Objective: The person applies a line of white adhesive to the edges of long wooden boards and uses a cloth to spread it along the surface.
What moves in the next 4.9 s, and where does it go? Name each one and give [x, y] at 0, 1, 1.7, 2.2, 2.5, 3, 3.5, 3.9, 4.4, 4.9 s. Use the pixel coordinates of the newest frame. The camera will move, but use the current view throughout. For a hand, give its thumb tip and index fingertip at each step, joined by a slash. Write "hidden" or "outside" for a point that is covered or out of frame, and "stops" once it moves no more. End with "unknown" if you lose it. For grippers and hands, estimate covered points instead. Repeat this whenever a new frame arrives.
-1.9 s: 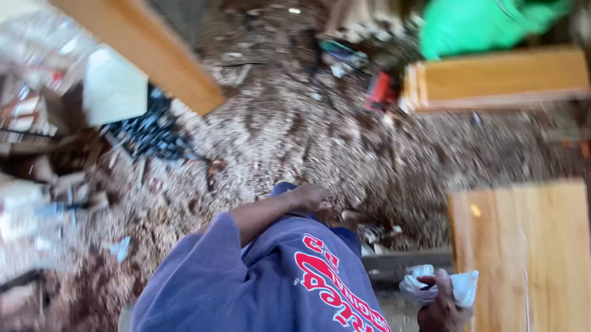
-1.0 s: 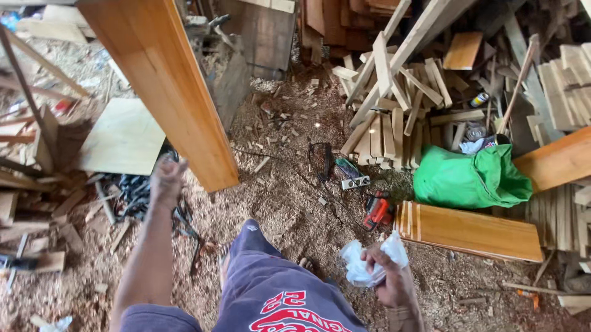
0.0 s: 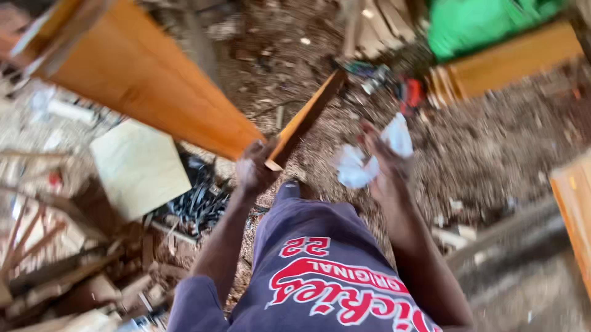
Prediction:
long wooden board: [305, 120] [357, 212] [531, 283] [567, 301] [552, 308] [532, 306] [507, 286] [521, 288] [508, 278] [513, 283]
white plastic glue bag: [379, 155] [445, 248] outside outside outside outside outside [401, 305] [387, 289] [383, 309]
left hand: [280, 157]/[278, 142] [317, 191]/[323, 195] [506, 212]/[494, 211] [556, 243]/[530, 232] [546, 264]/[524, 252] [558, 286]/[523, 277] [520, 277]/[490, 272] [523, 286]/[491, 278] [522, 292]/[520, 286] [521, 313]/[515, 320]
right hand: [370, 134]/[366, 126] [425, 236]/[441, 233] outside outside outside outside outside [409, 328]/[396, 322] [394, 311]/[378, 306] [386, 328]/[378, 323]

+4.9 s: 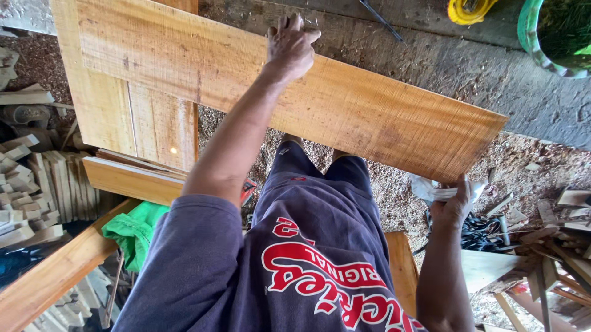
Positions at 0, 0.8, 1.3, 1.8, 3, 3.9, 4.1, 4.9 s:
long wooden board: [286, 88] [288, 83] [310, 70] [302, 70] [316, 84] [270, 76] [282, 68] [255, 49]
white plastic glue bag: [445, 192] [493, 201] [498, 195] [355, 114] [358, 111] [358, 110] [352, 113] [344, 113]
left hand: [305, 48]/[317, 36] [257, 102]/[286, 94] [307, 68]/[338, 19] [311, 73]/[326, 32] [348, 125]/[349, 85] [336, 120]/[347, 90] [226, 89]/[237, 63] [90, 7]/outside
right hand: [463, 175]/[464, 180] [499, 182]/[507, 181] [463, 177]/[463, 179] [334, 110]/[346, 86] [340, 105]/[352, 100] [353, 105]/[353, 87] [352, 91]/[354, 79] [353, 94]/[354, 83]

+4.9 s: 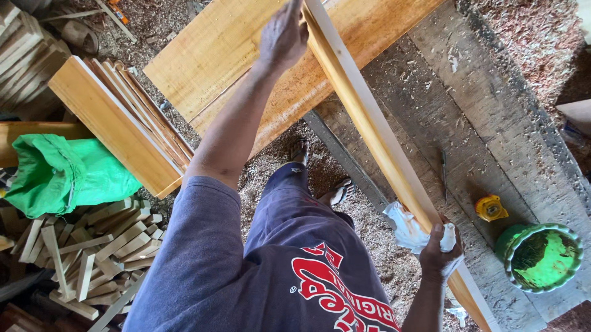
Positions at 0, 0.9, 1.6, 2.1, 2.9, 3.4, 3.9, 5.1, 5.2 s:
long wooden board: [383, 143] [387, 157] [390, 157] [379, 143] [380, 145] [383, 147] [393, 157] [411, 182] [413, 180]
white plastic glue bag: [420, 231] [422, 230] [419, 227] [421, 227] [420, 226] [421, 228] [429, 230] [411, 283] [408, 278]
left hand: [304, 24]/outside [312, 51]/[322, 19] [350, 125]/[364, 107] [269, 16]/outside unknown
right hand: [440, 227]/[439, 218] [441, 225]/[443, 217] [436, 222]/[439, 217] [438, 223]/[439, 216] [438, 221]/[440, 215] [437, 223]/[440, 216] [440, 224]/[442, 217] [386, 282]/[394, 266] [378, 277]/[392, 262]

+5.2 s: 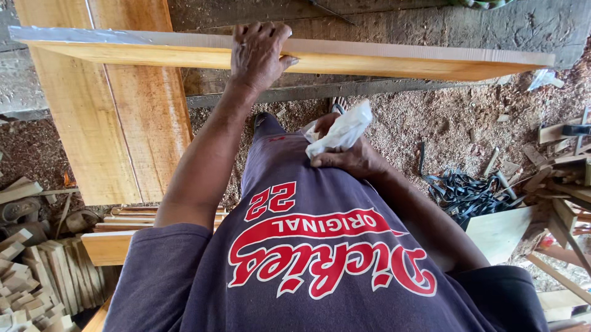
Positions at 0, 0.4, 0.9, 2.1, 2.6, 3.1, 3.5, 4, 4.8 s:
long wooden board: [288, 53] [294, 56] [295, 60] [301, 59] [302, 59] [304, 59] [299, 66] [273, 60] [267, 62]
white plastic glue bag: [340, 132] [358, 132] [397, 133] [377, 82] [376, 84] [381, 84] [478, 88] [493, 77] [492, 85]
left hand: [296, 62]/[285, 34] [296, 64]/[286, 38] [337, 67]/[318, 34] [359, 87]/[373, 58] [354, 87]/[372, 59] [357, 90]/[374, 57] [361, 72]/[371, 36] [262, 53]/[261, 41] [184, 82]/[152, 61]
right hand: [313, 160]/[317, 136] [343, 138]/[341, 132] [380, 124]/[381, 152] [361, 97]/[373, 101] [362, 92]/[378, 108] [369, 92]/[379, 107] [458, 71]/[473, 65] [468, 67]/[507, 60] [468, 76]/[485, 64]

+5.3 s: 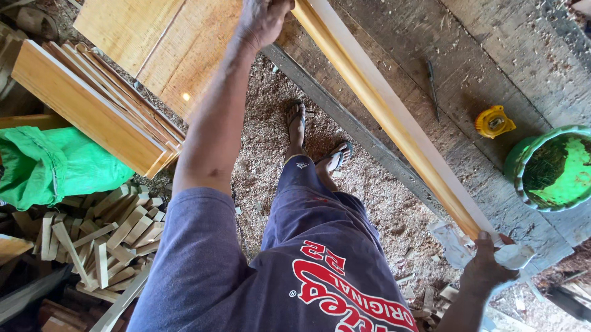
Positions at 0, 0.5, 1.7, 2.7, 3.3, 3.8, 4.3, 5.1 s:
long wooden board: [365, 83] [372, 93] [380, 104] [392, 119] [394, 117] [382, 107] [367, 88] [348, 81]
left hand: [287, 6]/[290, 5] [333, 56]/[330, 21] [330, 70]/[348, 32] [398, 155]/[409, 122] [391, 124]/[403, 92] [392, 139]/[416, 112] [322, 84]/[344, 54] outside

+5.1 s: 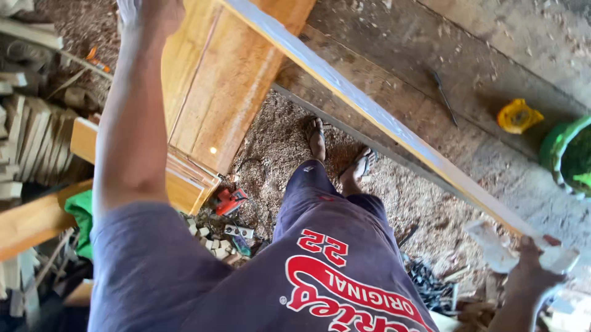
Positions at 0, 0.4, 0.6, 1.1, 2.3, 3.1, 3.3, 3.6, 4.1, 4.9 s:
long wooden board: [356, 101] [351, 106] [346, 101] [448, 152] [454, 162] [421, 152] [414, 143] [392, 126] [399, 128] [398, 125]
white plastic glue bag: [536, 256] [532, 257] [532, 251] [581, 272] [520, 235] [570, 284] [554, 267] [561, 269] [561, 275] [556, 269]
left hand: [182, 9]/outside [339, 118]/[359, 80] [415, 190]/[450, 165] [557, 233]/[563, 219] [511, 239]/[550, 226] [524, 239]/[544, 214] [525, 238]/[548, 219] [407, 151]/[409, 130] [387, 141]/[393, 125] [410, 152]/[415, 132]
right hand: [527, 238]/[546, 243] [519, 239]/[543, 243] [516, 233]/[539, 237] [574, 259]/[554, 257] [500, 237]/[504, 231] [569, 269]/[576, 255] [558, 260]/[567, 247] [552, 259]/[560, 259] [557, 261]/[570, 253] [553, 259]/[572, 252]

